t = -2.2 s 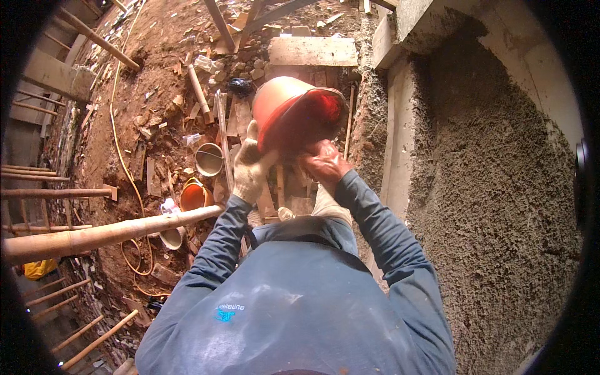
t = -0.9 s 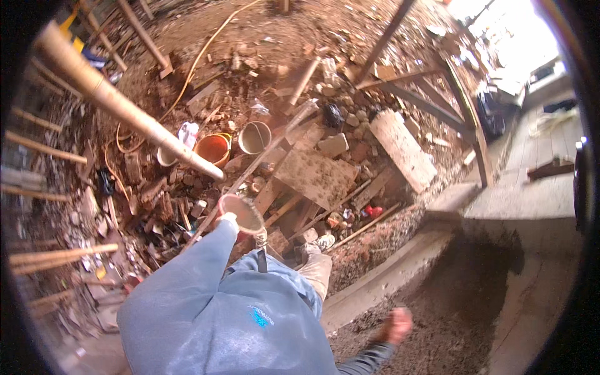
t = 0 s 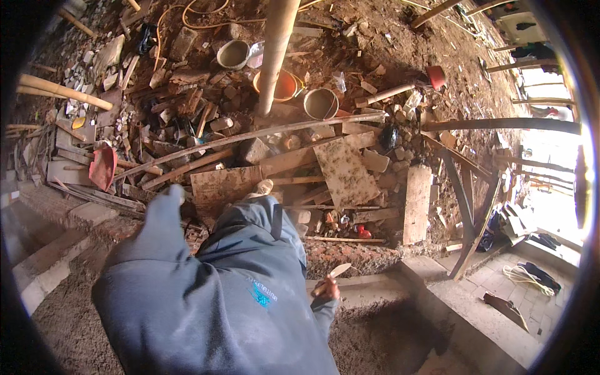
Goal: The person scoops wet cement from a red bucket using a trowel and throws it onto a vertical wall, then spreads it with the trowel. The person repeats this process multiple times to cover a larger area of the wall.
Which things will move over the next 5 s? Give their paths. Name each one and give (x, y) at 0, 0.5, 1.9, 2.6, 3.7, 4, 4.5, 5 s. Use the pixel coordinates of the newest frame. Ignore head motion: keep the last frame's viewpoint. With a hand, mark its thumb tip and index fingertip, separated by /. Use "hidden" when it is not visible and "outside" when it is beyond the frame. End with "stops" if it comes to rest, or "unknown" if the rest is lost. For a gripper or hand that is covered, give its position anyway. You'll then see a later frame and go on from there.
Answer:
red bucket of wet cement: (321, 104) (321, 104) (317, 104) (305, 122) (288, 278) (286, 274) (282, 272) (280, 271)
metal trowel with wooden handle: (337, 272) (303, 228) (172, 242) (172, 222) (188, 248) (227, 269) (282, 280) (269, 283)
left hand: (192, 188)/(189, 181) (224, 170)/(224, 161) (327, 90)/(322, 94) (322, 120)/(318, 122) (290, 291)/(288, 283) (302, 285)/(302, 280) (299, 272)/(302, 258) (297, 267)/(297, 259)
right hand: (334, 279)/(325, 276) (289, 244)/(291, 244) (157, 234)/(156, 241) (175, 218)/(171, 220) (177, 241)/(175, 242) (216, 262)/(211, 261) (274, 278)/(270, 277) (265, 280)/(262, 279)

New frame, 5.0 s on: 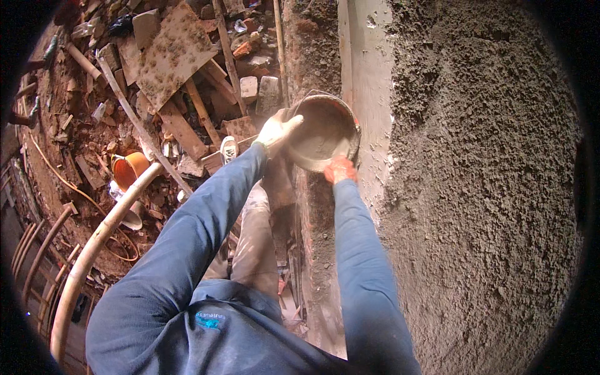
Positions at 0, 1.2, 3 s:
red bucket of wet cement: (321, 132) (322, 135) (227, 178)
metal trowel with wooden handle: (339, 152) (329, 156) (258, 191)
left hand: (301, 117)/(294, 110) (292, 135)/(299, 115) (212, 219)/(210, 198)
right hand: (331, 162)/(333, 162) (323, 172)/(326, 173) (259, 214)/(264, 206)

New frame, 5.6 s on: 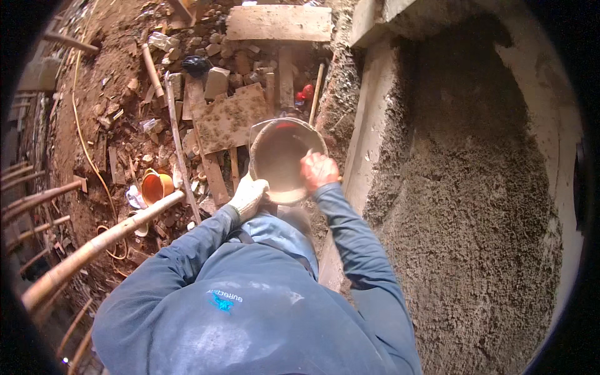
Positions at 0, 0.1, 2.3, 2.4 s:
metal trowel with wooden handle: (304, 147) (296, 155) (296, 171) (298, 169)
right hand: (310, 160)/(313, 161) (297, 173)/(300, 172) (308, 184)/(310, 177) (308, 186)/(311, 178)

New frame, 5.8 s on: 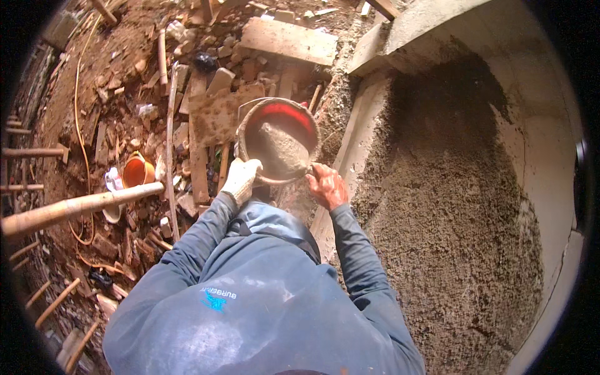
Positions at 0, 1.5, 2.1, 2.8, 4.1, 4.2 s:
red bucket of wet cement: (278, 141) (283, 153) (275, 141) (271, 151) (269, 130) (270, 130)
metal trowel with wooden handle: (287, 152) (304, 163) (292, 144) (531, 150) (308, 80) (318, 64)
left hand: (260, 166)/(258, 168) (256, 173)/(256, 159) (253, 162)/(250, 160) (245, 172)/(246, 163) (247, 153)/(247, 151) (245, 153)/(244, 151)
right hand: (307, 180)/(313, 168) (306, 171)/(310, 164) (324, 169)/(324, 163) (516, 167)/(517, 164) (346, 114)/(351, 110) (365, 89)/(371, 88)

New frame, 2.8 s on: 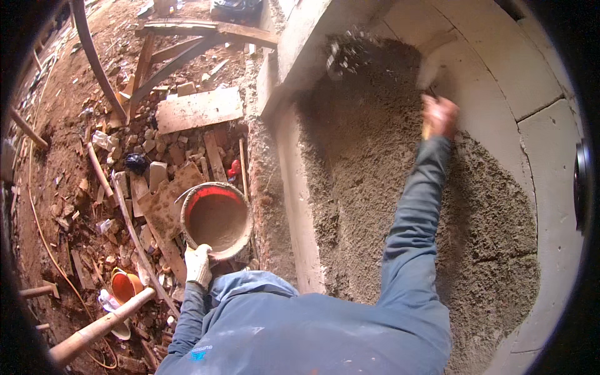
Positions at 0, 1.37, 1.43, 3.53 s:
red bucket of wet cement: (216, 220) (205, 205) (205, 204) (196, 215)
metal trowel with wooden handle: (429, 77) (206, 153) (205, 138) (279, 9)
left hand: (206, 249)/(203, 240) (199, 233)/(197, 231) (197, 234)/(195, 232) (187, 241)/(183, 236)
right hand: (423, 101)/(424, 98) (249, 162)/(251, 156) (251, 134)/(255, 130) (322, 32)/(317, 28)

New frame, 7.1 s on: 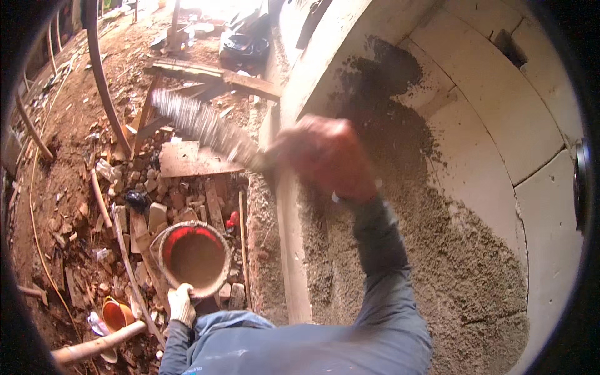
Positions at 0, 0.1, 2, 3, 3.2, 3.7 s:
red bucket of wet cement: (194, 260) (191, 261) (196, 269) (225, 272) (226, 269) (207, 266)
metal trowel with wooden handle: (216, 133) (218, 97) (362, 28) (240, 275) (240, 265) (294, 116)
left hand: (188, 284)/(187, 288) (185, 288)/(183, 292) (186, 293)/(182, 291) (214, 295)/(208, 278) (214, 293)/(210, 278) (198, 290)/(194, 281)
right hand: (273, 167)/(274, 151) (293, 128)/(291, 116) (384, 67)/(382, 55) (247, 284)/(247, 276) (263, 283)/(265, 272) (337, 158)/(337, 139)

